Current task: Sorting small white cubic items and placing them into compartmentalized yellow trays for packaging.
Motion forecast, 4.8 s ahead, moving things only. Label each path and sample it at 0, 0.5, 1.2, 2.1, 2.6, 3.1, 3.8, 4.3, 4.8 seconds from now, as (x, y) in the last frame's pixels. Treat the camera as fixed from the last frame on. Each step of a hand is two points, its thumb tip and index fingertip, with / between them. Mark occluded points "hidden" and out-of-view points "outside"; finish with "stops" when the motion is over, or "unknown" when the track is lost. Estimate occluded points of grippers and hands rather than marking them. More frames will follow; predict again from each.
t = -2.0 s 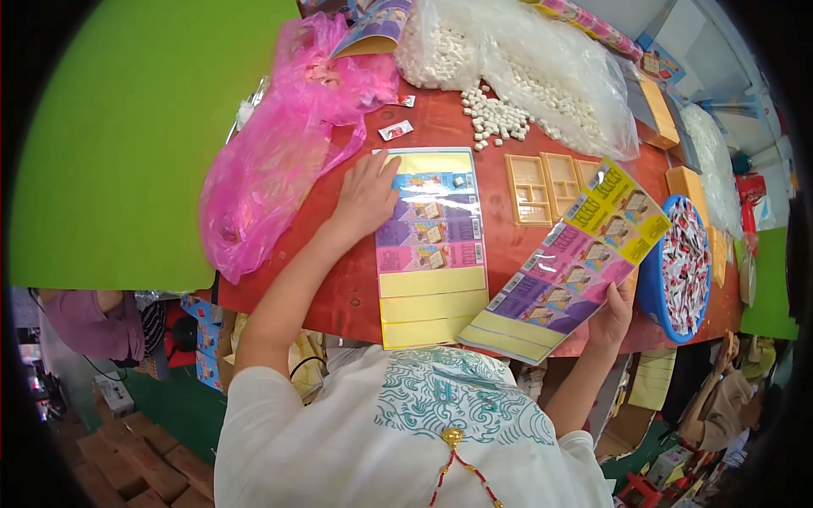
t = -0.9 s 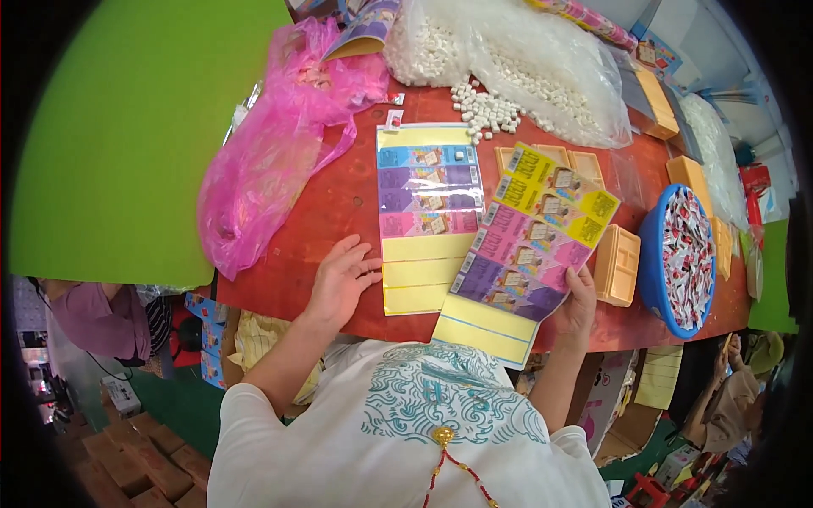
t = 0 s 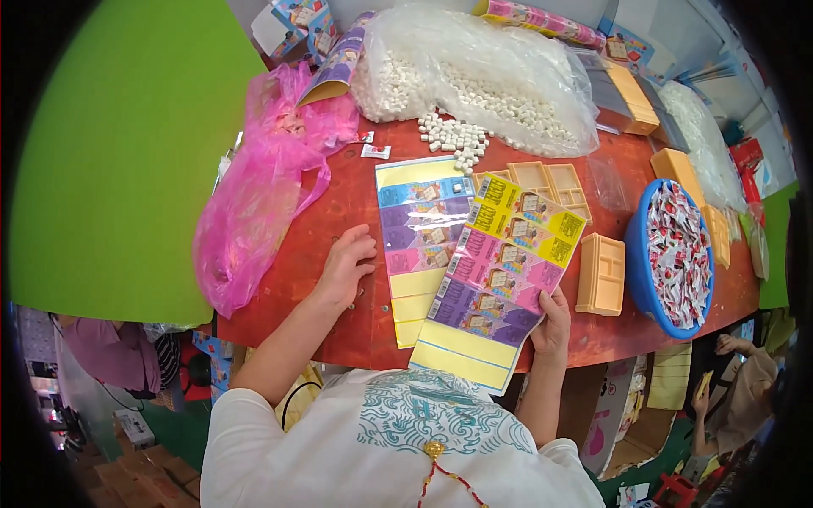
blue, purple and pink sticker sheet: (422, 248) (422, 248) (424, 232) (321, 90) (359, 124) stops
yellow, pink and purple sticker sheet: (502, 279) (500, 278) (488, 275) (490, 280) (463, 262) (327, 83) stops
left hand: (373, 238)/(373, 229) (373, 242)/(368, 229) (389, 239)/(394, 224) (272, 87)/(277, 80) (416, 258)/(432, 236) (272, 73)/(278, 63) (439, 228)/(455, 205) (499, 257)/(516, 236) (502, 310)/(523, 292)
right hand: (542, 291)/(539, 271) (542, 291)/(538, 272) (533, 288)/(528, 267) (533, 288)/(527, 270) (517, 268)/(506, 252) (504, 272)/(498, 264) (494, 238)/(499, 223) (591, 281)/(599, 279) (599, 274)/(600, 279)

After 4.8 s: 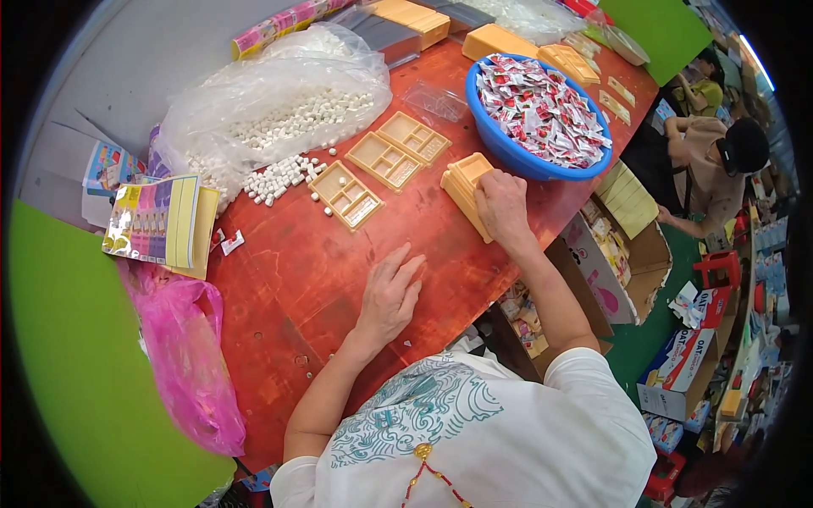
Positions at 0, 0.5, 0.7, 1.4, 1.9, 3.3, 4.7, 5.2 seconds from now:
yellow compartment tray: (479, 190) (346, 253) (319, 247) (320, 254) (320, 254) (309, 245) stops
left hand: (416, 284)/(419, 258) (342, 270)/(330, 244) (303, 278)/(287, 257) (326, 206)/(312, 194) (297, 209)/(294, 203) (329, 277)/(326, 266) (328, 271)/(325, 262) (328, 270)/(325, 264)
right hand: (476, 187)/(480, 189) (350, 266)/(357, 265) (313, 256)/(318, 256) (367, 227)/(369, 219) (368, 226)/(365, 216) (297, 215)/(297, 208) (283, 196)/(268, 190) (282, 190)/(279, 191)

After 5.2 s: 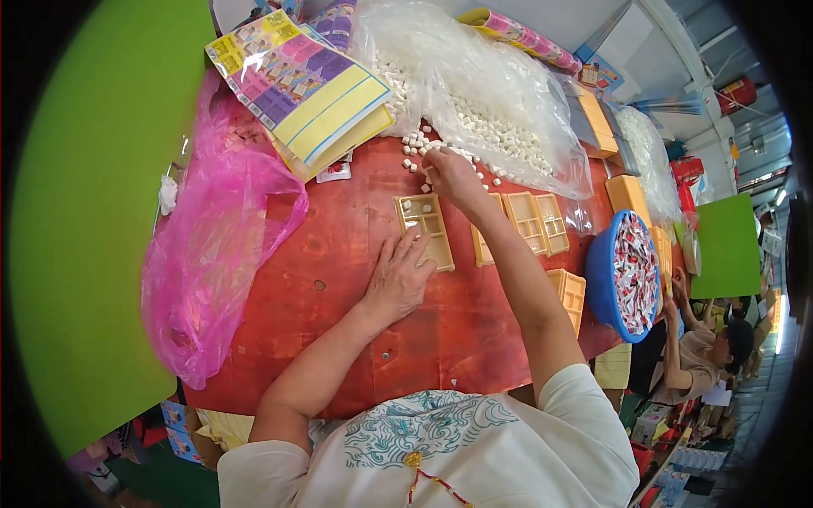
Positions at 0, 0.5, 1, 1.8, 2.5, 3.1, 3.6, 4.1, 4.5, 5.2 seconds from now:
yellow compartment tray: (424, 232) (425, 236) (425, 235) (428, 234) (424, 235) (414, 235) (415, 234) (473, 163) (450, 206) (381, 273)
left hand: (427, 273)/(427, 265) (426, 276)/(427, 267) (426, 275)/(427, 267) (430, 275)/(429, 267) (428, 273)/(429, 264) (396, 213)/(395, 187) (399, 219)/(398, 190) (468, 157)/(460, 117) (440, 202)/(430, 164) (377, 294)/(387, 267)
right hand: (430, 168)/(426, 166) (428, 184)/(432, 172) (437, 193)/(434, 187) (416, 169)/(414, 158) (446, 205)/(443, 194) (435, 222)/(441, 216) (433, 219)/(437, 219) (501, 155)/(498, 157) (472, 199)/(468, 186) (430, 226)/(431, 213)

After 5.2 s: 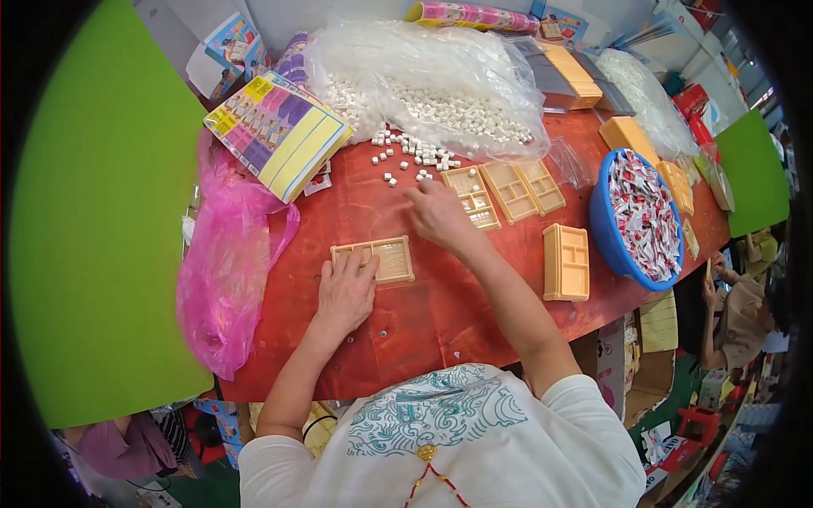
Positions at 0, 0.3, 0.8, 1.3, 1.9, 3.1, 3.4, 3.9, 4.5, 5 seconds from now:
yellow compartment tray: (373, 262) (377, 244) (402, 225) (392, 220) (397, 220) (404, 220) (404, 218) (404, 216) (409, 221) (408, 222)
left hand: (373, 281)/(376, 255) (382, 260)/(377, 238) (406, 253)/(404, 228) (406, 244)/(396, 217) (408, 236)/(396, 205) (408, 234)/(398, 206) (407, 232)/(396, 204) (392, 220)/(375, 190) (383, 214)/(377, 196) (377, 210)/(373, 192)
right hand: (412, 212)/(410, 199) (420, 212)/(423, 201) (417, 174)/(412, 151) (420, 156)/(417, 150) (397, 149)/(396, 142) (417, 175)/(405, 155) (412, 171)/(400, 163) (394, 182)/(385, 166) (392, 167)/(389, 161) (396, 188)/(390, 177)

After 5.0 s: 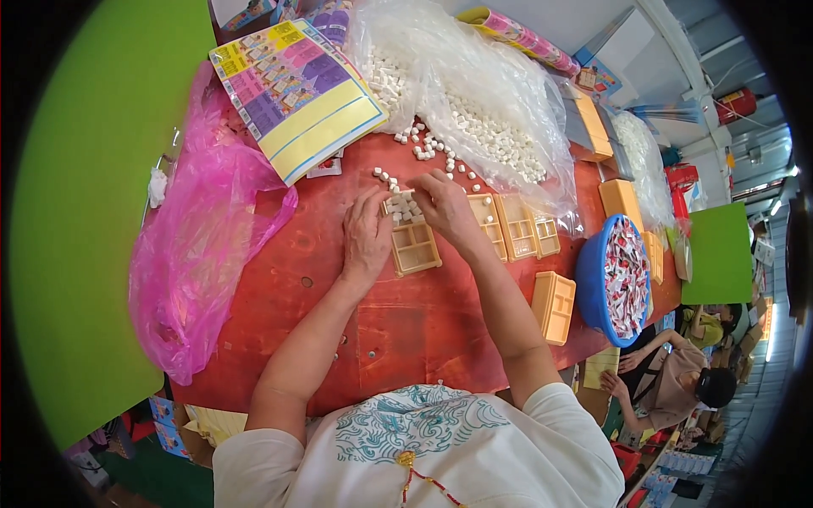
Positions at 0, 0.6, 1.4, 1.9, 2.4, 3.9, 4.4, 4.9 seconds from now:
yellow compartment tray: (410, 232) (410, 234) (402, 232) (407, 234) (409, 234) (397, 235) (383, 232) (383, 232)
yellow compartment tray: (486, 227) (486, 227) (486, 227) (486, 227) (486, 227) (472, 233) (440, 234) (442, 239)
left hand: (384, 213)/(383, 193) (382, 212)/(382, 193) (378, 185)/(393, 169) (382, 179)/(383, 174) (389, 213)/(390, 192) (419, 187)/(424, 184) (431, 197)/(432, 193) (425, 162)/(429, 137)
right hand: (412, 195)/(407, 181) (415, 190)/(413, 185) (406, 192)/(412, 189) (418, 212)/(418, 205) (426, 228)/(425, 219) (459, 236)/(463, 229) (438, 223)/(439, 214) (467, 160)/(464, 151)

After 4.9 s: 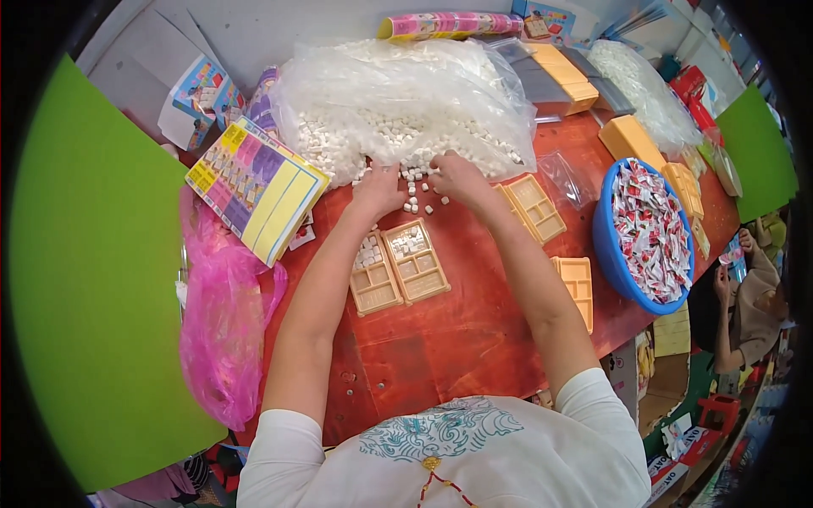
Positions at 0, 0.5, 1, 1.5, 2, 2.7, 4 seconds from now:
yellow compartment tray: (372, 272) (372, 272) (372, 272) (372, 272) (348, 270) stops
yellow compartment tray: (415, 260) (415, 260) (415, 260) (415, 260) (415, 260) (415, 260) (426, 289)
handful of small white cubes: (417, 184) (414, 195) (411, 194) (410, 225) (407, 228) (412, 247) hidden
left hand: (399, 191)/(396, 165) (401, 209)/(401, 180) (405, 196)/(408, 186) (383, 232)/(387, 211) (390, 242)/(390, 218) (407, 250)/(402, 236) (385, 313)/(381, 311)
right hand: (436, 173)/(433, 164) (435, 207)/(433, 179) (415, 197)/(411, 181) (435, 232)/(431, 212) (421, 232)/(418, 214) (416, 243)/(415, 235) (405, 267)/(397, 255)

